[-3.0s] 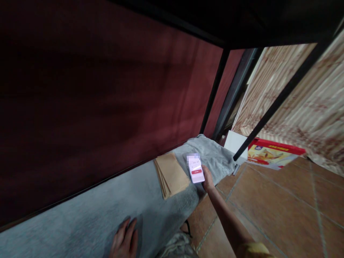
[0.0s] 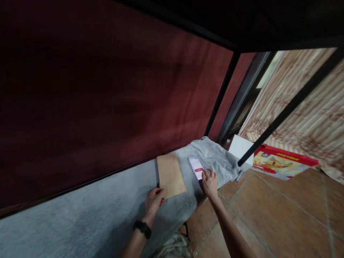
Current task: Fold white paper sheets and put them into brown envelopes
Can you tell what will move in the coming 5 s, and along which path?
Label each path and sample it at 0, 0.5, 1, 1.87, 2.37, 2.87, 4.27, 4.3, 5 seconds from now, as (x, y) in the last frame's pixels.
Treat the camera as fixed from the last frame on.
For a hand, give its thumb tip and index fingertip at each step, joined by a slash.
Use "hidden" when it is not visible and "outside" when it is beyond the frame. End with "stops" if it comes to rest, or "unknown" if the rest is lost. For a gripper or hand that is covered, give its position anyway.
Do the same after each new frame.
brown envelope: (171, 176) (171, 175) (171, 175) (169, 181) (110, 210) (71, 256) outside stops
left hand: (165, 188)/(164, 193) (165, 189)/(163, 192) (165, 188)/(163, 192) (162, 203)/(162, 205) unknown
right hand: (204, 174)/(202, 170) (203, 170)/(202, 168) (197, 173)/(203, 167) (178, 192)/(180, 183) (144, 216)/(137, 213) (121, 234)/(125, 230) outside outside (78, 250)/(85, 243)

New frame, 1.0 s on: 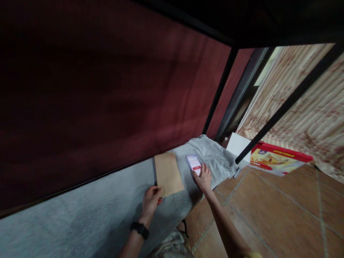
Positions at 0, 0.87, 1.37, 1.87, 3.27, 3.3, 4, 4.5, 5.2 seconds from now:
brown envelope: (169, 174) (166, 180) (106, 211) outside outside stops
left hand: (163, 187)/(161, 191) (160, 202)/(160, 204) unknown
right hand: (195, 172)/(201, 165) (175, 191)/(178, 182) (141, 215)/(134, 213) (118, 235)/(122, 230) outside outside (72, 253)/(80, 245) (113, 203)/(121, 205) (158, 194)/(158, 197)

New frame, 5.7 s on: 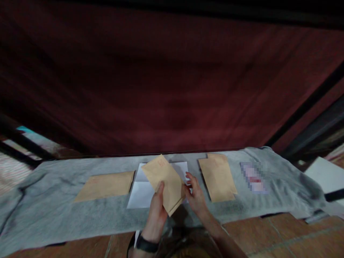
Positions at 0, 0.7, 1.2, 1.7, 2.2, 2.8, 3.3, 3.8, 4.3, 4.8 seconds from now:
brown envelope: (164, 183) (147, 182) (144, 185) (136, 185) (89, 193) stops
brown envelope: (218, 179) (218, 179) (218, 179) (218, 179) (218, 179) (218, 179) (218, 179) (218, 178) (176, 185) (156, 189)
white paper sheet: hidden hidden hidden (143, 197) (143, 189) (162, 192) (164, 186) (164, 183) (161, 182) (161, 182)
left hand: (165, 183)/(167, 180) (148, 185)/(154, 179) (148, 187)/(153, 180) (132, 184)/(134, 180) (127, 194)/(125, 192) (162, 201)/(159, 201) (144, 169)/(144, 166) (170, 188)/(165, 180) (173, 184)/(175, 180) (148, 185)/(156, 181)
right hand: (185, 186)/(183, 177) (172, 191)/(174, 186) (172, 189)/(169, 189) (165, 195)/(163, 193) (163, 197)/(167, 195) (182, 174)/(180, 176) (185, 165)/(187, 168) (209, 187)/(214, 178) (187, 180)/(183, 184) (176, 193)/(177, 183)

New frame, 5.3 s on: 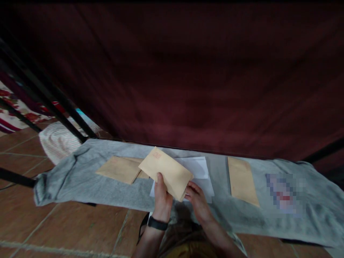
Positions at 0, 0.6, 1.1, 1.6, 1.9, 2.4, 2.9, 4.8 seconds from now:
brown envelope: (166, 173) (138, 165) (128, 171) stops
brown envelope: (243, 181) (243, 181) (243, 181) (243, 181) (243, 181) (243, 181) (241, 178) (163, 177)
white paper sheet: hidden (174, 179) (177, 183) (186, 188) (184, 181) (184, 180) (185, 180) (196, 172)
left hand: (160, 173)/(165, 170) (132, 167)/(131, 165) (167, 178)/(166, 176) (168, 184)/(165, 184) (164, 164)/(163, 165) (186, 181)/(182, 173) (185, 182)/(184, 174) unknown
right hand: (185, 187)/(183, 185) (187, 184)/(187, 185) (181, 189)/(185, 191) (205, 169)/(203, 177) (205, 160)/(204, 168) (220, 181)/(227, 173) (243, 194)/(236, 188) (183, 181)/(181, 181)

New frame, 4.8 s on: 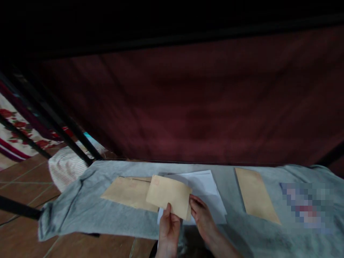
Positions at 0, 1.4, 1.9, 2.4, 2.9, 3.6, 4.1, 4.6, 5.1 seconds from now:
brown envelope: (169, 196) (134, 190) stops
brown envelope: (256, 195) (256, 195) (256, 195) (256, 195) (255, 190) (238, 177) (189, 190) (185, 193) (181, 194)
white paper sheet: hidden (209, 204) (223, 204) (211, 199) (204, 197) (216, 192) stops
right hand: (191, 199)/(189, 199) (208, 198)/(205, 201) (198, 201)/(202, 204) (219, 195)/(219, 195) (246, 209)/(253, 200) (253, 192)/(246, 193) (214, 202)/(216, 194) (211, 201)/(212, 198) (205, 204)/(201, 203)

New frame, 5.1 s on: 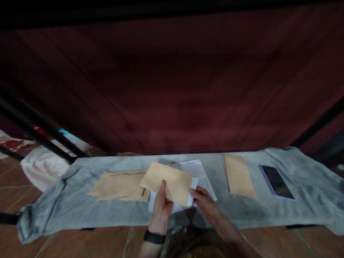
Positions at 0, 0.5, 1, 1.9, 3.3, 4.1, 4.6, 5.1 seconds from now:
brown envelope: (168, 183) (110, 189) (109, 187) (109, 187) (109, 187) (109, 187) hidden hidden
brown envelope: (240, 176) (240, 176) (240, 176) (240, 176) (179, 188) (169, 184) (115, 187) (115, 187)
white paper sheet: (192, 191) (185, 185) (183, 191) (178, 188) (167, 186) stops
white paper sheet: hidden hidden hidden hidden hidden (196, 190) (186, 190) (184, 189)
left hand: (166, 181)/(165, 178) (128, 191)/(124, 194) (172, 186)/(164, 180) (157, 192)/(151, 191) unknown
right hand: (191, 190)/(188, 190) (197, 181)/(195, 184) (196, 179)/(191, 185) (204, 182)/(206, 186) (201, 189)/(203, 181) (192, 193)/(191, 191) (196, 186)/(195, 188) (199, 181)/(196, 187)

